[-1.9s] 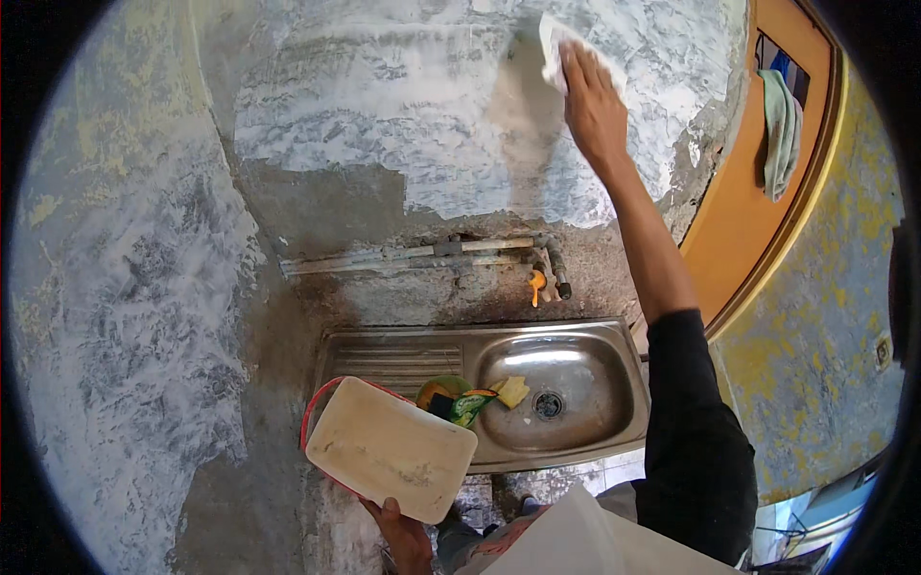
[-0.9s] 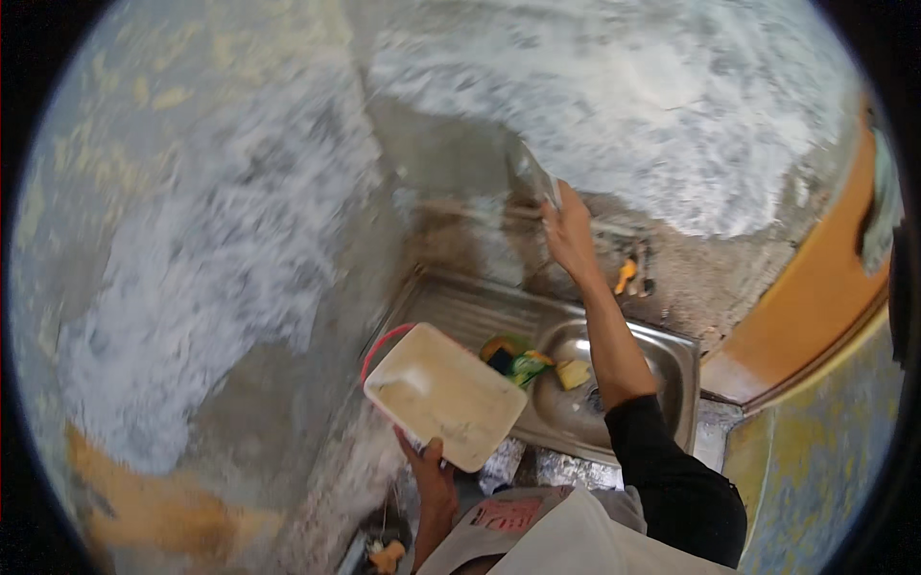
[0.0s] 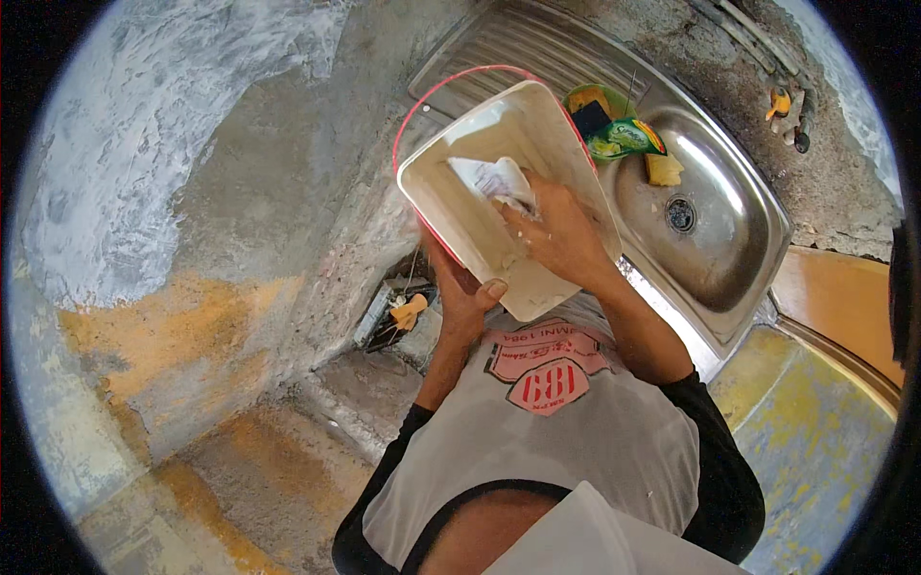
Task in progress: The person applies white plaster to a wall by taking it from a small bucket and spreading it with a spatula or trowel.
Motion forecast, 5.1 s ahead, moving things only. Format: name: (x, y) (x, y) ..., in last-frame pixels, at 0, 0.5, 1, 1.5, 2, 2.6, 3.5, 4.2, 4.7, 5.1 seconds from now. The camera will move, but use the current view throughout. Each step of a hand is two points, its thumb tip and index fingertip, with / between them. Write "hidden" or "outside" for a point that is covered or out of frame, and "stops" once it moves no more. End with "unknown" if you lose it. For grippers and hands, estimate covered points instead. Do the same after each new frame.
white rectangular bucket with red handle: (504, 198) (528, 180) (481, 162) (479, 158) (481, 140) (487, 145) (498, 161) (507, 146) (509, 143) (495, 133)
flat white plastic plaster spreader: (495, 183) (518, 181) (662, 69) hidden hidden hidden hidden hidden hidden hidden
left hand: (505, 283)/(427, 218) (521, 261)/(452, 189) (461, 227)/(421, 188) (459, 227)/(434, 196) (452, 201)/(432, 178) (456, 202)/(438, 183) (472, 227)/(451, 203) (474, 208)/(452, 182) (481, 204)/(454, 171) (459, 193)/(443, 161)
right hand: (503, 206)/(505, 180) (505, 202)/(501, 184) (701, 74)/(681, 53) unknown

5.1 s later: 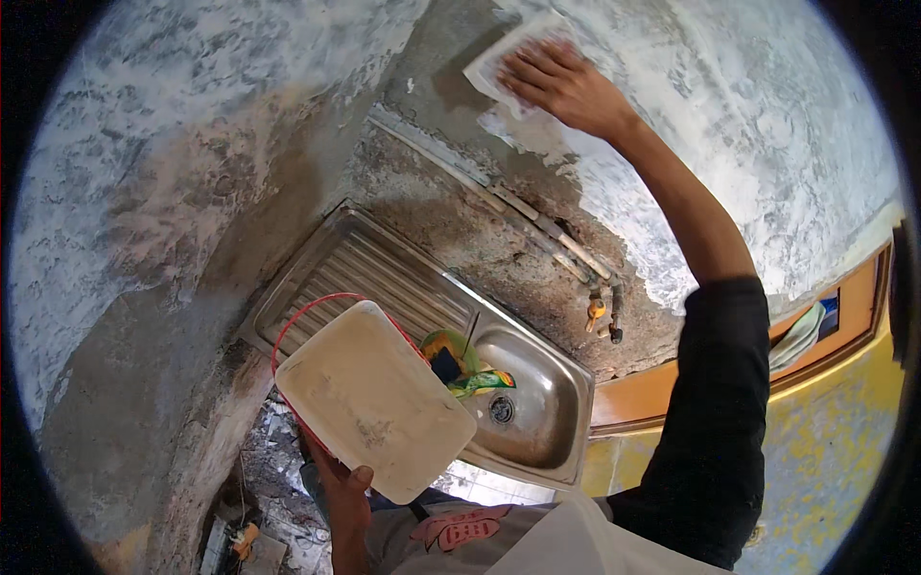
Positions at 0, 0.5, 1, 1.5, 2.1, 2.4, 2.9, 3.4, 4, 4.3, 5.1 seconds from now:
white rectangular bucket with red handle: (374, 401) (341, 363) (335, 359) (346, 345) (340, 339) (373, 343) (404, 353) (351, 366) (368, 363) (369, 365) (381, 392)
flat white plastic plaster spreader: (522, 63) (565, 106) (494, 121) (533, 74) (512, 76) (601, 190) (648, 133) (585, 224) (607, 213) (570, 158) (621, 173)
left hand: (369, 473)/(310, 423) (325, 431)/(280, 375) (315, 427)/(275, 374) (320, 409)/(280, 359) (316, 401)/(281, 355) (345, 405)/(305, 360) (378, 412)/(339, 365) (328, 436)/(285, 380) (342, 428)/(302, 372) (349, 431)/(309, 389) (363, 456)/(319, 416)
right hand: (544, 100)/(507, 75) (568, 139)/(550, 101) (481, 146)/(472, 115) (527, 112)/(503, 78) (533, 109)/(497, 82) (608, 228)/(588, 195) (632, 158)/(634, 124) (575, 261)/(570, 221) (626, 228)/(621, 222) (550, 178)/(554, 149) (617, 207)/(615, 174)

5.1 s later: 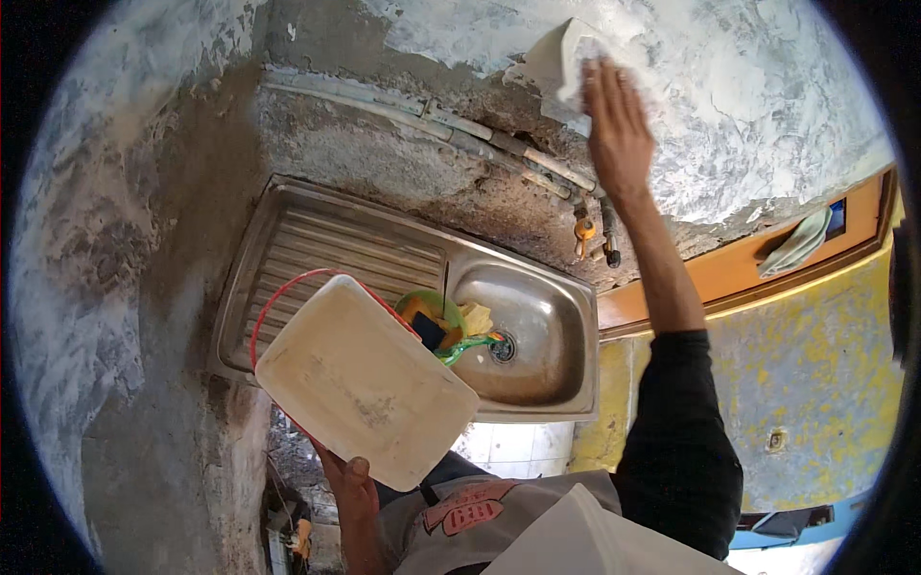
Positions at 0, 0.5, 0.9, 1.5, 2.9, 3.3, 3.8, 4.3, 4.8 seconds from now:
white rectangular bucket with red handle: (366, 381) (355, 391) (351, 395) (365, 388) (365, 415) (411, 433) (389, 537) (315, 566) (264, 562)
flat white plastic plaster spreader: (590, 68) (542, 81) (551, 56) (561, 69) (688, 218) (622, 358) (536, 340) (386, 112) (276, 41)
left hand: (364, 461)/(315, 422) (357, 474)/(308, 435) (355, 478)/(307, 439) (376, 471)/(315, 427) (385, 491)/(317, 445) (428, 506)/(359, 466) outside/(361, 574) outside outside
right hand: (592, 109)/(583, 70) (545, 115)/(538, 81) (559, 94)/(530, 61) (577, 117)/(543, 83) (692, 241)/(683, 218) (642, 363)/(631, 351) (562, 346)/(550, 329) (398, 114)/(385, 110) (263, 46)/(265, 48)

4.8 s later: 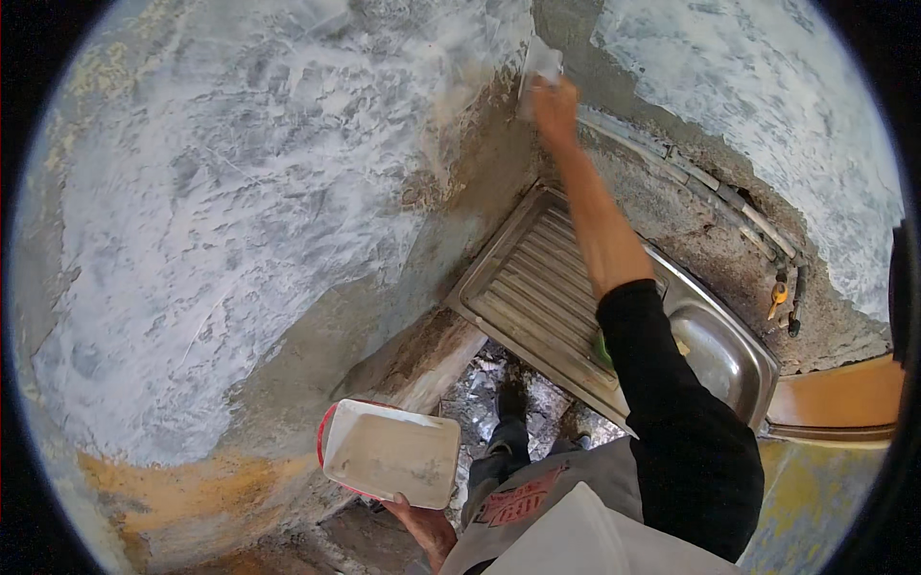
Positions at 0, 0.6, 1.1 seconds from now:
flat white plastic plaster spreader: (540, 75) (528, 86) (460, 128)
left hand: (393, 485)/(375, 472) (392, 494)/(375, 480) (397, 503)/(387, 487)
right hand: (530, 78)/(531, 79) (530, 76)/(530, 77) (476, 115)/(480, 116)

